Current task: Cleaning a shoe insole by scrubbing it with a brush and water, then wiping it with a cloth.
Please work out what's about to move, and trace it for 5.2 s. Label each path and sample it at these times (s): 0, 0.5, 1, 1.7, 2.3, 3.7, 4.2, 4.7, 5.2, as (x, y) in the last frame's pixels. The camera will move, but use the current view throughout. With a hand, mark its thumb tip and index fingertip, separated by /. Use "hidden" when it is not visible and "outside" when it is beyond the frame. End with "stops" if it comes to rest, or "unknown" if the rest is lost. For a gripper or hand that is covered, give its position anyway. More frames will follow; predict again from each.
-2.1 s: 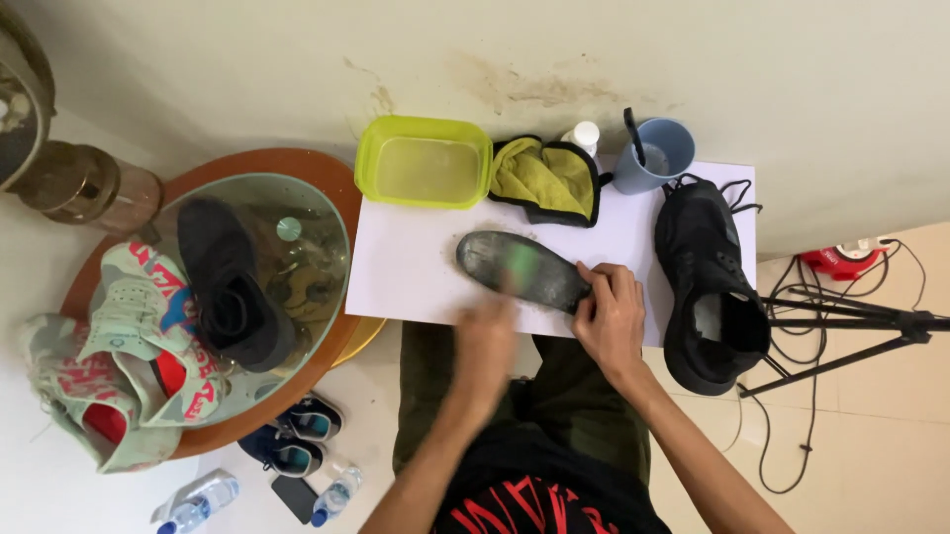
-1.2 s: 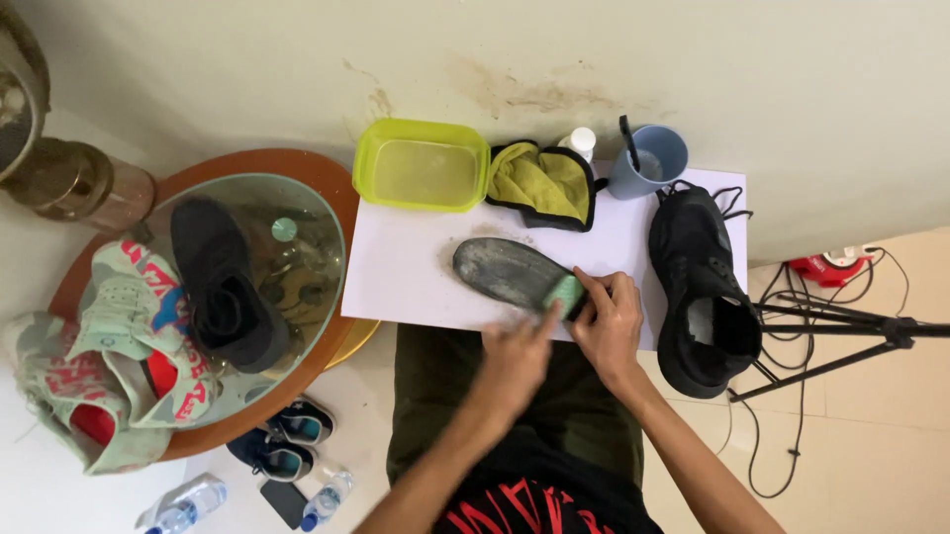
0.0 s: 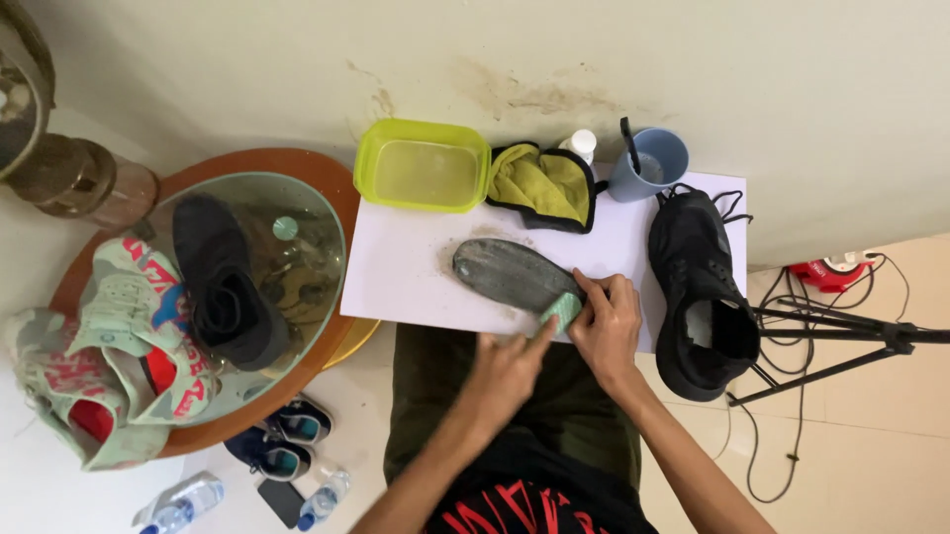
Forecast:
black shoe insole: (527, 280) (532, 279) (530, 279) (524, 280) (508, 276) stops
green scrub brush: (555, 317) (524, 276) (502, 268) (545, 294) (526, 290) (539, 299) (490, 277) (453, 257) (447, 258)
left hand: (536, 357)/(555, 321) (510, 314)/(521, 273) (495, 312)/(499, 264) (528, 342)/(542, 294) (516, 319)/(514, 281) (527, 339)/(527, 293) (488, 314)/(480, 271) (448, 289)/(444, 247) (441, 289)/(438, 249)
right hand: (596, 296)/(573, 274) (609, 297)/(601, 257) (614, 301)/(627, 254) (608, 296)/(618, 255) (597, 326)/(582, 306) (591, 316)/(587, 297) stops

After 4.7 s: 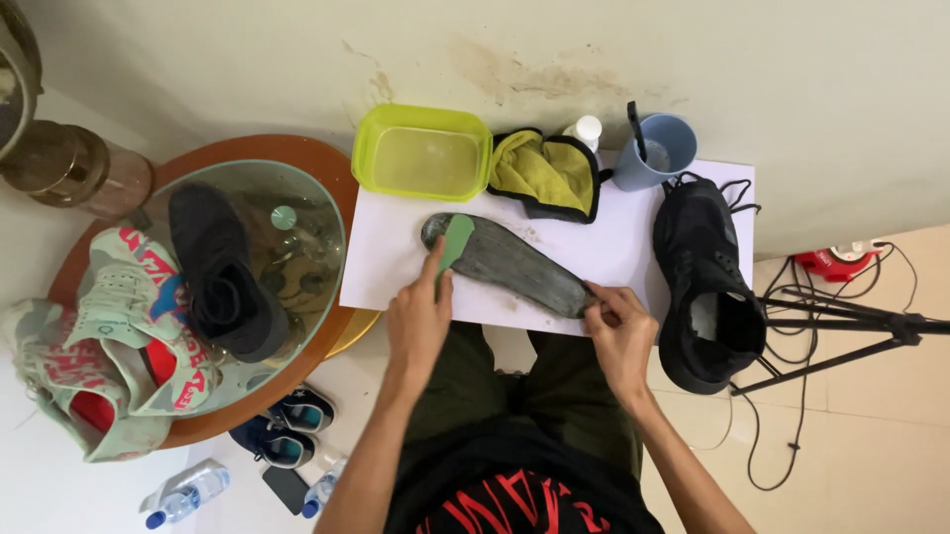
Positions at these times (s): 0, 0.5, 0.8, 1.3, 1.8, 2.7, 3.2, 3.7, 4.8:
green scrub brush: (453, 246) (448, 247) (431, 238) (398, 161) (375, 156) stops
yellow and gray cloth: (545, 174) (545, 174) (545, 174) (545, 174) (545, 174) (544, 172) (563, 151) (544, 233) (554, 233)
left hand: (448, 278)/(444, 236) (441, 278)/(438, 238) (427, 260)/(423, 223) (397, 188)/(390, 162) (370, 182)/(361, 150) (548, 189)/(565, 167) (552, 166)/(555, 150) (530, 215)/(531, 182) (551, 247)/(562, 193)
right hand: (592, 307)/(585, 284) (595, 306)/(588, 286) (598, 307)/(591, 289) (606, 305)/(595, 289) (603, 306)/(595, 290) (610, 289)/(602, 274) (605, 266)/(606, 239) (546, 254)/(571, 191) (572, 253)/(557, 241)

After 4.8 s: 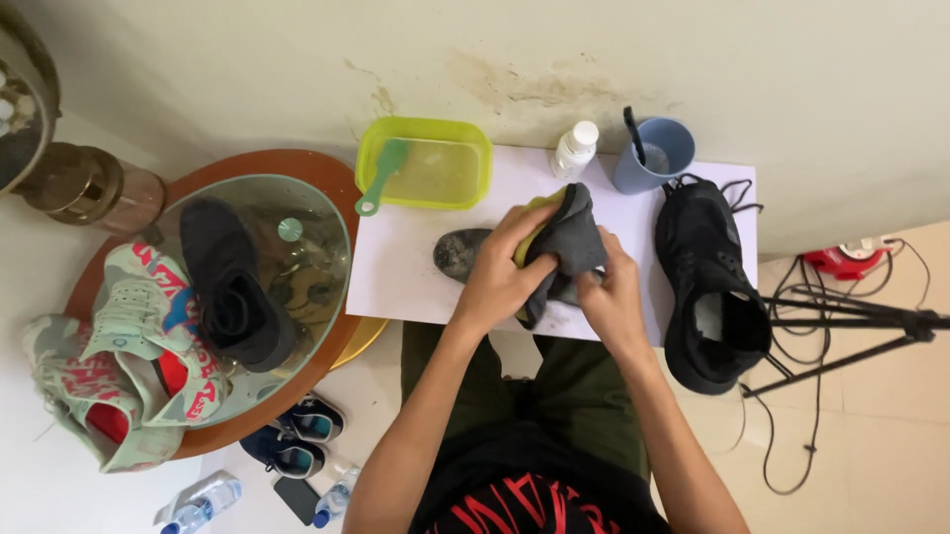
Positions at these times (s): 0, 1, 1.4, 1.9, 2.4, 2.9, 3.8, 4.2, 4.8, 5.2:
black shoe insole: (520, 270) (530, 267) (528, 266) (521, 272) (530, 272) (519, 272) (509, 267) (513, 264) (516, 271) (551, 279)
yellow and gray cloth: (558, 242) (592, 274) (585, 262) (570, 277) (457, 267) (533, 270) (509, 269) (543, 270) (403, 266) (403, 252)
left hand: (556, 255)/(565, 202) (603, 301)/(618, 268) (597, 285)/(605, 252) (576, 290)/(597, 282) (471, 281)/(483, 263) (567, 296)/(571, 264) (549, 280)/(549, 249) (572, 291)/(579, 263) (414, 243)/(404, 238) (429, 267)/(416, 242)
right hand: (577, 261)/(562, 249) (626, 304)/(627, 272) (611, 292)/(612, 282) (614, 286)/(611, 279) (612, 279)/(610, 275) (609, 282)/(607, 276) (608, 283)/(603, 275) (610, 283)/(603, 276) (606, 283)/(598, 276) (655, 277)/(638, 270)

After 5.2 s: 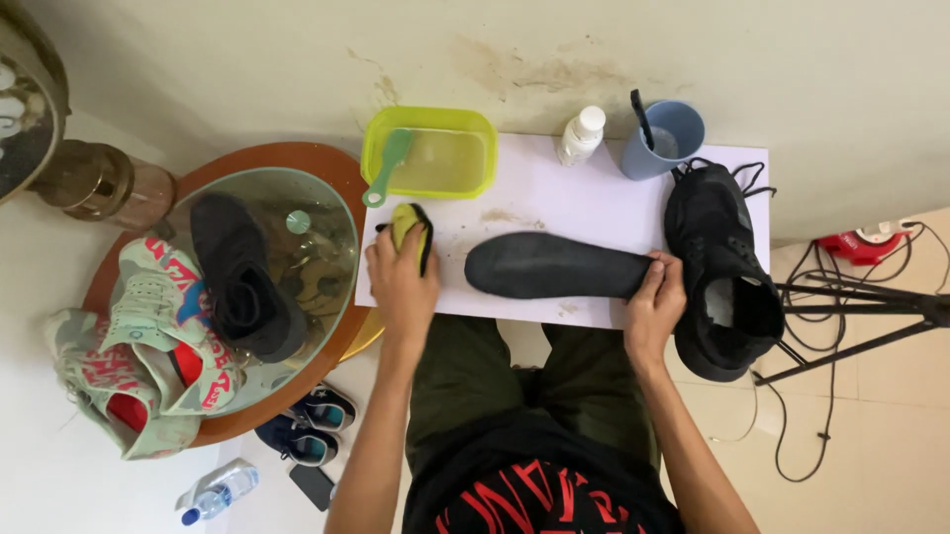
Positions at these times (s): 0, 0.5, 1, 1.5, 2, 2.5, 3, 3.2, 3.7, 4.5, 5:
black shoe insole: (558, 267) (569, 253) (572, 240) (577, 229) (569, 231) (560, 269) (581, 271) (581, 271) (581, 271) (570, 278) (570, 292)
yellow and gray cloth: (410, 239) (572, 221) (467, 261) (578, 290) (459, 253) (492, 263) (538, 281) (537, 285) (520, 217) (444, 244) (537, 216)
left hand: (437, 254)/(424, 229) (567, 266)/(566, 251) (504, 273)/(499, 242) (593, 326)/(601, 325) (461, 274)/(481, 258) (471, 258)/(471, 228) (526, 260)/(543, 252) (532, 267)/(544, 256) (527, 204)/(493, 172) (479, 257)/(480, 226) (562, 236)/(582, 211)
right hand: (665, 267)/(647, 260) (671, 267)/(650, 258) (666, 261)/(645, 251) (672, 265)/(658, 248) (660, 264)/(646, 248) (637, 273)/(633, 253) (530, 265)/(541, 225) (559, 253)/(537, 235) (591, 242)/(604, 193) (563, 293)/(565, 255) (560, 334)/(566, 256)

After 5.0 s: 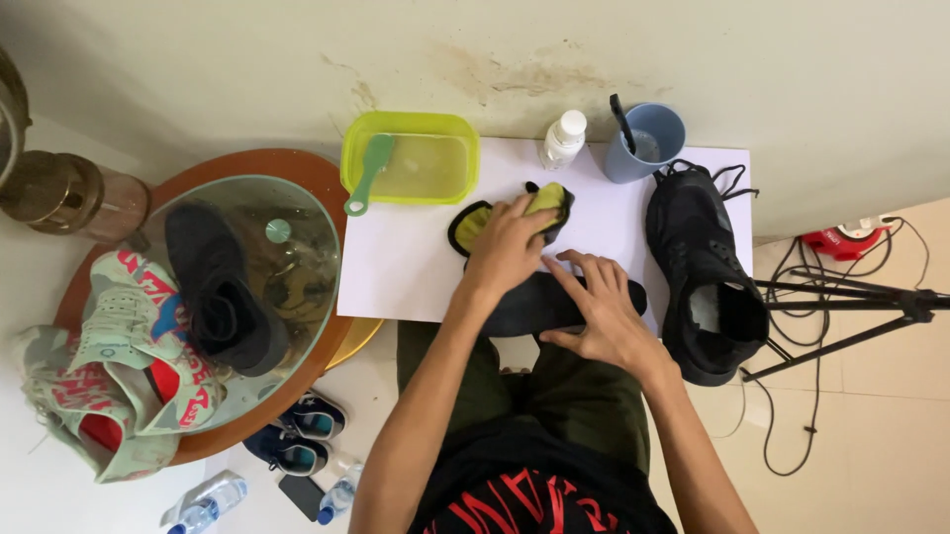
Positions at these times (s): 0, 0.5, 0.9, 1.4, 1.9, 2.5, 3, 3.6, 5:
black shoe insole: (546, 301) (541, 293) (546, 291) (572, 245) (581, 255) (567, 258) (552, 278) (556, 284) (640, 255)
yellow and gray cloth: (514, 220) (526, 223) (525, 218) (490, 235) (483, 270) (534, 272) (519, 192) (515, 219) (533, 239)
left hand: (540, 238)/(559, 213) (518, 222)/(526, 201) (498, 215)/(517, 195) (547, 274)/(539, 223) (535, 300)/(497, 282) (551, 294)/(540, 250) (530, 198)/(515, 165) (526, 209)/(519, 178) (552, 259)/(565, 251)
right hand: (541, 338)/(544, 260) (571, 295)/(567, 296) (580, 281)/(574, 291) (612, 243)/(592, 252) (608, 228)/(581, 220) (598, 250)/(576, 256) (565, 268)/(532, 279) (557, 270)/(536, 250) (683, 249)/(638, 229)

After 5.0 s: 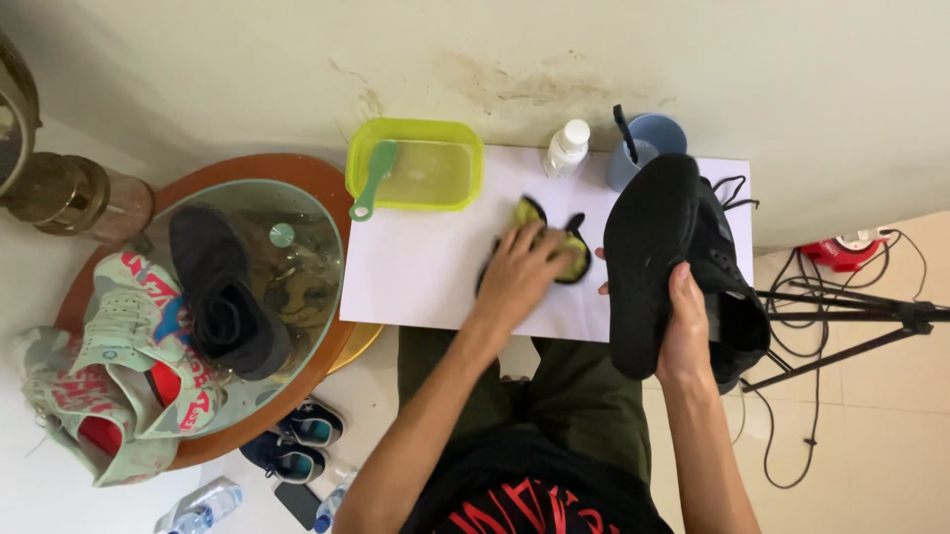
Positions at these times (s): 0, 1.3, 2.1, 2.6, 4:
black shoe insole: (647, 261) (530, 296) (530, 289) stops
green scrub brush: (374, 178) (374, 178) (370, 168) (391, 165) (466, 277)
yellow and gray cloth: (537, 245) (517, 179) stops
left hand: (556, 264)/(569, 257) (429, 175)/(437, 164) (373, 194)/(370, 169) (388, 192)/(376, 177) (468, 297)/(460, 300)
right hand: (688, 256)/(643, 236) (541, 277)/(524, 258) (510, 291)/(489, 275) (494, 300)/(491, 274) (511, 288)/(515, 289)

